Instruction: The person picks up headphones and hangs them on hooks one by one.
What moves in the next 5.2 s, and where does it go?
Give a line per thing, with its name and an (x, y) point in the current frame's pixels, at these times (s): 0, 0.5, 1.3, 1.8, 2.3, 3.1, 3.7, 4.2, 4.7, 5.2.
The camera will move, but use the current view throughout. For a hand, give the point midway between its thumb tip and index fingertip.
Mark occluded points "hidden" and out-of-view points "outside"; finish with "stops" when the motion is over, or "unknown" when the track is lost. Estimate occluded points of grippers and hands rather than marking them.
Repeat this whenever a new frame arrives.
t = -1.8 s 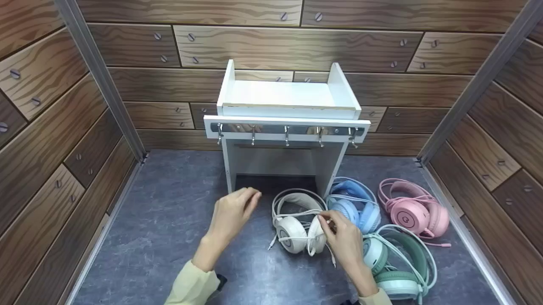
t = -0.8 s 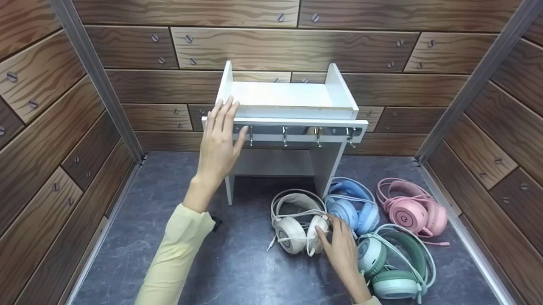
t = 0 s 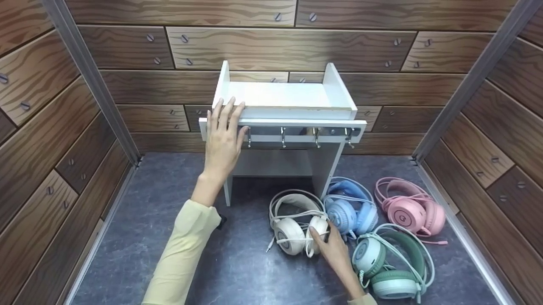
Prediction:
white headphones: (299, 223) (299, 223) (299, 223) (299, 223) (298, 223) (303, 225) (304, 224) (307, 223) stops
right hand: (328, 226) (327, 228) (326, 230) (326, 234) (323, 240) (327, 241) (328, 242) (331, 242) (333, 243) (336, 243)

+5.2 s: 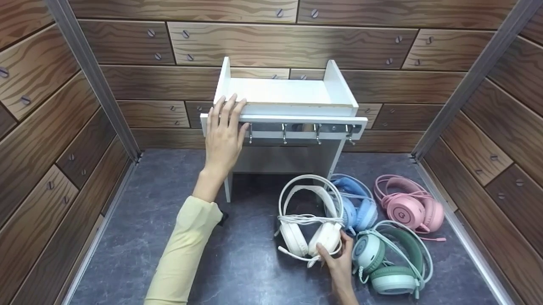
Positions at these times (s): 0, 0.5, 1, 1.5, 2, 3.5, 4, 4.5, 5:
white headphones: (311, 219) (314, 217) (317, 215) (319, 214) (322, 213) (331, 209) (333, 208) stops
right hand: (335, 239) (337, 237) (339, 236) (343, 236) (344, 235) (353, 234) (355, 233) stops

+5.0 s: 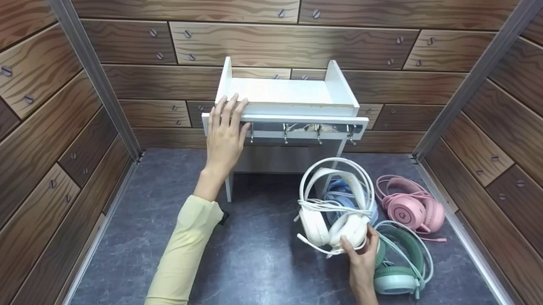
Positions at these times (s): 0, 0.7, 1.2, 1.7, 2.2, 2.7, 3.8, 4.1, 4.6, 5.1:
white headphones: (336, 206) (338, 204) (339, 203) (340, 201) (340, 201) (341, 200) (344, 200) (345, 199) (347, 198) (348, 196)
right hand: (358, 232) (361, 230) (361, 229) (362, 228) (362, 228) (364, 227) (368, 228) (368, 228) (370, 226) (372, 225)

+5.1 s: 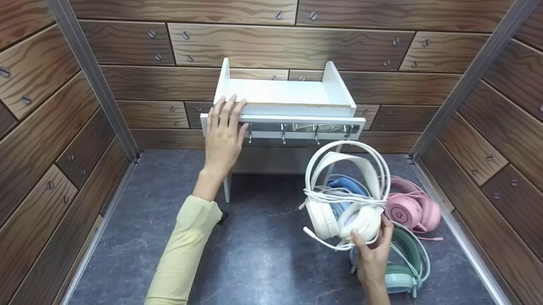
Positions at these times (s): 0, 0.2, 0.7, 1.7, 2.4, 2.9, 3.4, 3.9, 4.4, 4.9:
white headphones: (346, 196) (346, 195) (347, 194) (348, 192) (348, 191) (349, 190) (347, 187) stops
right hand: (369, 224) (369, 223) (370, 222) (371, 219) (370, 219) (370, 216) (367, 214) (366, 211) stops

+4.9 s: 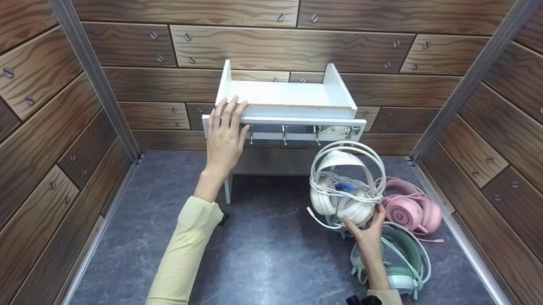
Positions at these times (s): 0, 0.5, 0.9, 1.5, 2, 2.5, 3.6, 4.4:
white headphones: (347, 185) (347, 184) (346, 183) (345, 180) (345, 179) (344, 178) stops
right hand: (364, 210) (365, 209) (364, 207) (363, 204) (361, 201) (361, 199) (359, 197) (357, 195)

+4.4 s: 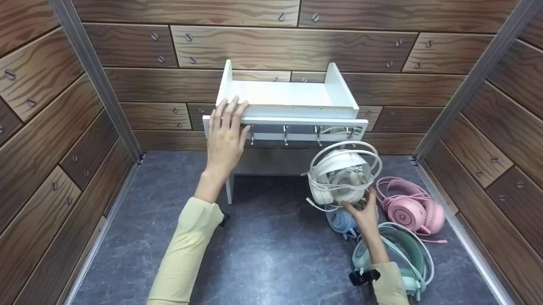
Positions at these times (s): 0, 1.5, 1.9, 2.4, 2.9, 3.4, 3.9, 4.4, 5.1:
right hand: (359, 195) (375, 203) (382, 207) (399, 216) (417, 229) (431, 243) (430, 255) (429, 256) unknown

